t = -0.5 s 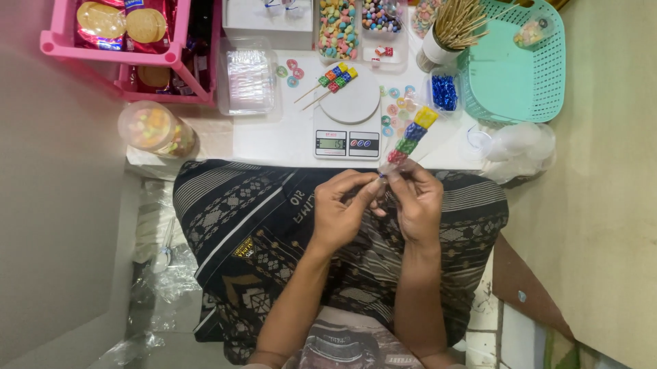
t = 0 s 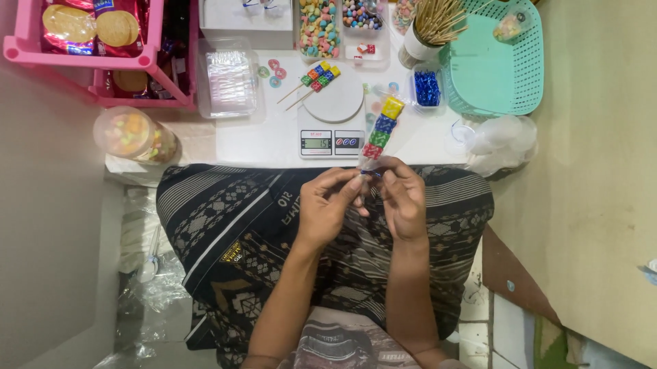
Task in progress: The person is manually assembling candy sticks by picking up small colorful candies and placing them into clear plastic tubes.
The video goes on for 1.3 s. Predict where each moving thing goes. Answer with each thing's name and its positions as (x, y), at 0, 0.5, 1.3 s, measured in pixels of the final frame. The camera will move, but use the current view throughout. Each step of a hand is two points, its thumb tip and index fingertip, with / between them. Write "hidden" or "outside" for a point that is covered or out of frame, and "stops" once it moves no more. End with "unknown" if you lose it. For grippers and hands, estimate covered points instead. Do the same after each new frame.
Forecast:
colorful candy skewer in clear wrapper: (382, 129) (382, 130) (394, 145)
right hand: (389, 173)/(375, 162) (385, 168)/(382, 162) (383, 177)/(387, 166)

